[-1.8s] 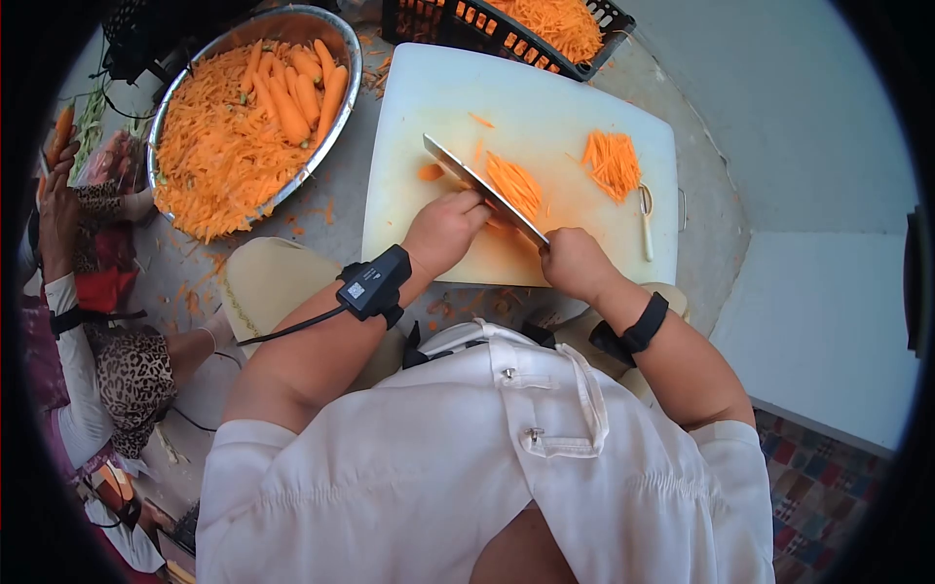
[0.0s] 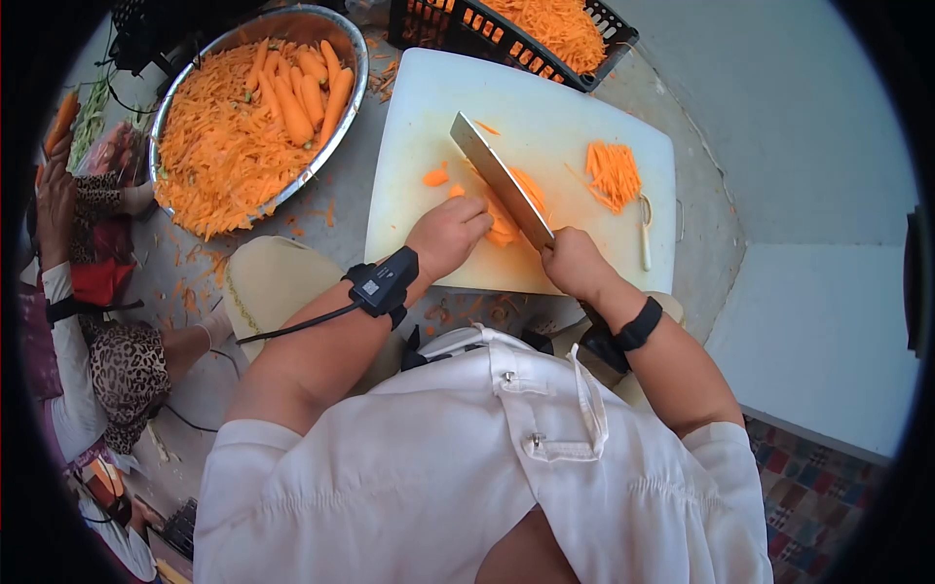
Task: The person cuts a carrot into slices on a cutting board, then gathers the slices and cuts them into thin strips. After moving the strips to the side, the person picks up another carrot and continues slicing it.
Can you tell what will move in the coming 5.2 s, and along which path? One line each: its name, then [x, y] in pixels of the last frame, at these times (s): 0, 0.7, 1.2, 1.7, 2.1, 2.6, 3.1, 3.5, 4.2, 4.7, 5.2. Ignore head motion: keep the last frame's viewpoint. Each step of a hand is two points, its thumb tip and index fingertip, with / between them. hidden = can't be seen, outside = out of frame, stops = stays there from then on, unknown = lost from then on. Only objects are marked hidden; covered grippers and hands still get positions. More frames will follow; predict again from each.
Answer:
right hand: [546, 247]/[552, 251] [542, 251]/[549, 255] [543, 251]/[549, 258] [542, 256]/[548, 262] [541, 256]/[545, 260] [540, 261]/[546, 266] [547, 260]/[552, 265] [553, 259]/[559, 266] [538, 250]/[545, 256] [549, 262]/[558, 270] [544, 251]/[550, 261]

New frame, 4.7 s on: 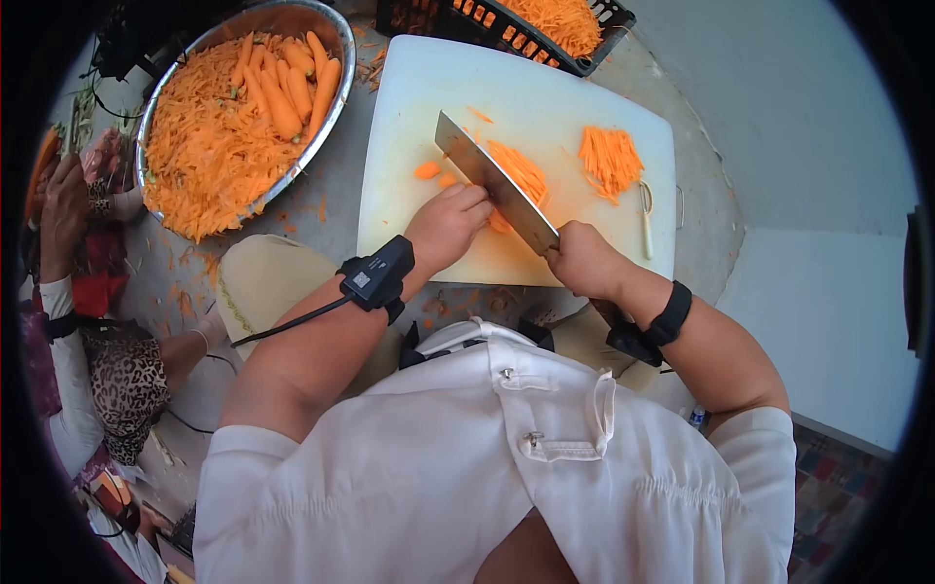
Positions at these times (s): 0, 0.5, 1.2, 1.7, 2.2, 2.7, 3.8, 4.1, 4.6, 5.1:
steel cleaver: [505, 196] [512, 183] [511, 171] [497, 190] [504, 173] [490, 182] [493, 182] [488, 184] [485, 183] [480, 162]
right hand: [548, 256]/[557, 263] [543, 245]/[549, 254] [531, 240]/[537, 246] [530, 252]/[544, 266] [532, 238]/[538, 251] [524, 245]/[536, 261] [532, 240]/[543, 253] [529, 243]/[538, 253] [524, 243]/[532, 249] [512, 224]/[523, 232]

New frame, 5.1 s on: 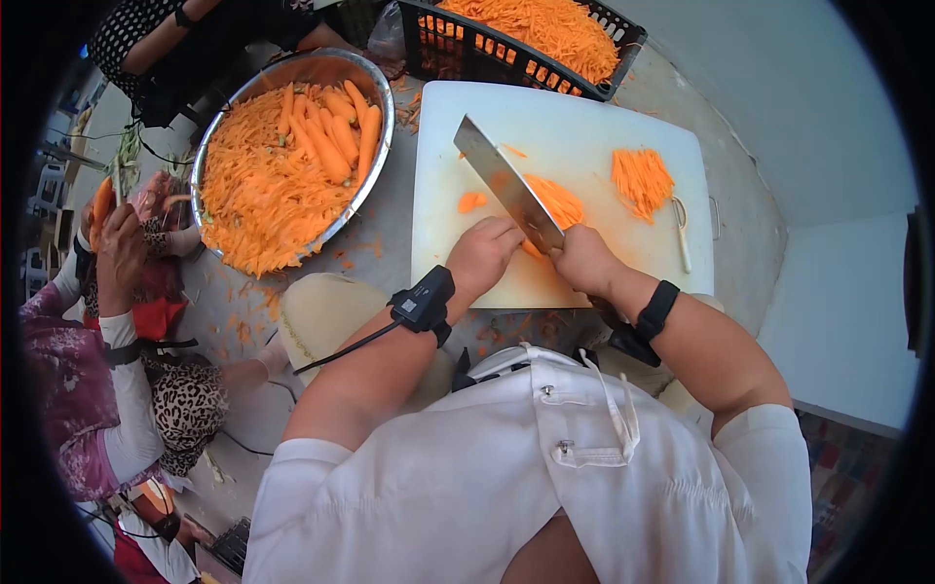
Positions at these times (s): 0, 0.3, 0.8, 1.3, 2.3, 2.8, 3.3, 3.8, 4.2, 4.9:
steel cleaver: [519, 197] [536, 204] [518, 214] [528, 208] [524, 203] [514, 195] [613, 208] [673, 231] stops
bunch of sliced carrot: [529, 244] [528, 243] [543, 212] [555, 206] [555, 203] [552, 203] [547, 209] [566, 208] stops
left hand: [517, 246]/[519, 239] [515, 246]/[518, 238] [517, 244]/[519, 237] [517, 244]/[518, 237] [516, 244]/[517, 237] [516, 242]/[519, 236] [505, 240]/[502, 223] [530, 216]/[530, 191] [528, 221]/[530, 194] [473, 213]/[477, 193]
right hand: [553, 252]/[564, 259] [569, 264]/[577, 274] [559, 267]/[570, 271] [565, 263]/[574, 275] [558, 265]/[568, 277] [545, 258]/[554, 272] [600, 261]/[605, 271] [651, 270]/[647, 270] stops

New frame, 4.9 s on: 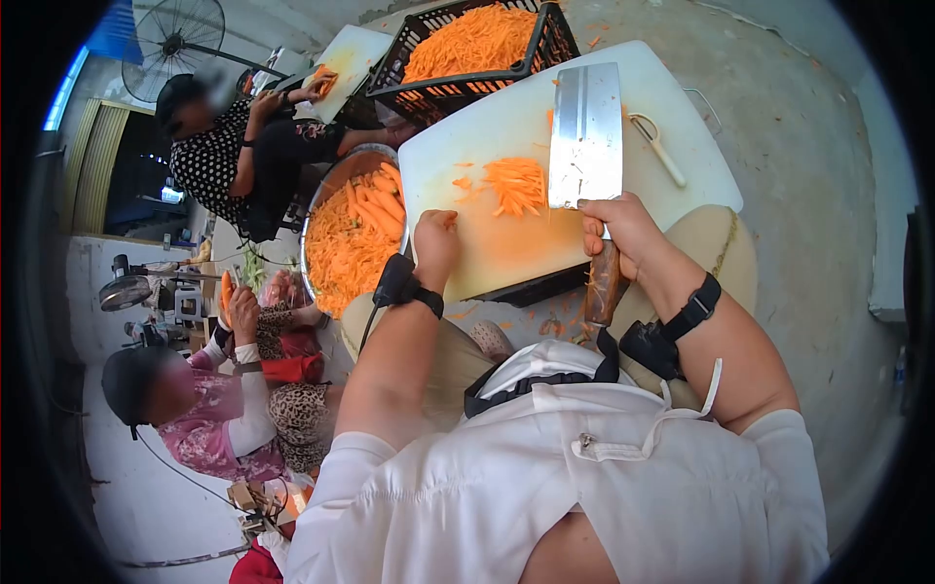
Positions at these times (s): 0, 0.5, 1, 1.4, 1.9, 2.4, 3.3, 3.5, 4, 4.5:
steel cleaver: [587, 152] [570, 157] [530, 164] [391, 137] [423, 240] [429, 249] [455, 183] [449, 178] [411, 254] [413, 254]
small carrot chunk: [450, 222] [463, 231] [399, 201] [397, 193] [411, 180] [422, 191] hidden hidden [418, 190] [411, 193]
left hand: [453, 227]/[451, 210] [467, 240]/[462, 226] [407, 204]/[405, 182] [398, 197]/[397, 180] [397, 196]/[410, 173] [409, 205]/[422, 185] [400, 201]/[416, 185] [401, 202]/[411, 186] [399, 209]/[417, 188] [391, 211]/[411, 194]
right hand: [583, 204]/[580, 207] [572, 213]/[571, 217] [544, 227]/[548, 240] [483, 175]/[461, 154] [503, 215]/[465, 185] [509, 227]/[473, 199] [530, 197]/[506, 169] [525, 202]/[503, 172] [490, 234]/[455, 205] [492, 231]/[456, 203]

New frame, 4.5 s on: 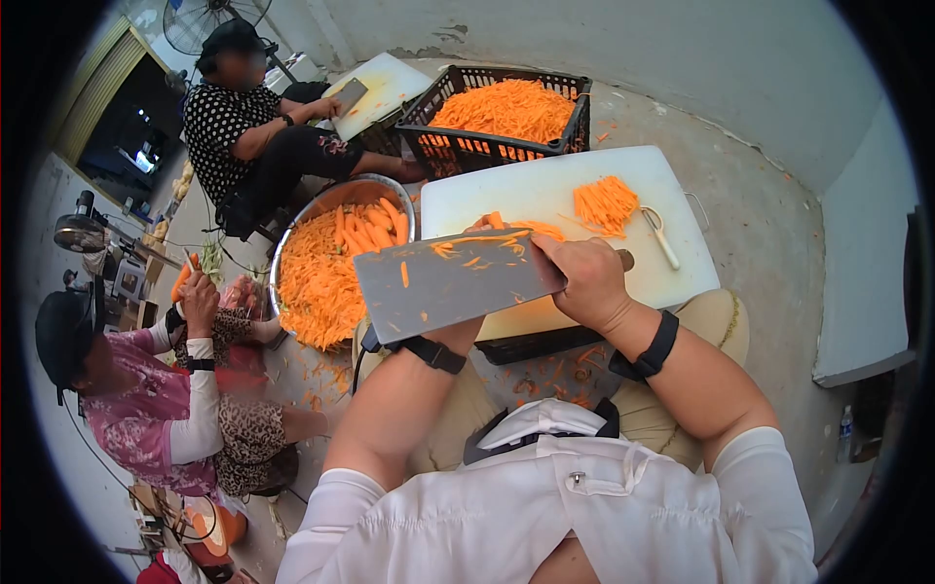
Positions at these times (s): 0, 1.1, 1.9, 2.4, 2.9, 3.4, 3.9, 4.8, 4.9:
steel cleaver: [476, 277] [489, 260] [478, 268] [476, 271] [481, 260] [490, 250] [489, 253] [485, 268] [478, 280]
left hand: [464, 232]/[487, 222] [453, 233]/[488, 215] [456, 227]/[480, 215] [454, 229]/[485, 215] [446, 236]/[476, 214] [458, 235]/[488, 220] [448, 229]/[487, 213] stops
right hand: [555, 272]/[536, 240] [561, 256]/[543, 230] [556, 264]/[540, 235] [556, 265]/[537, 236] [556, 258]/[540, 232] [560, 254]/[546, 228] [563, 253]/[547, 226] [560, 259]/[546, 236] [559, 267]/[542, 238]

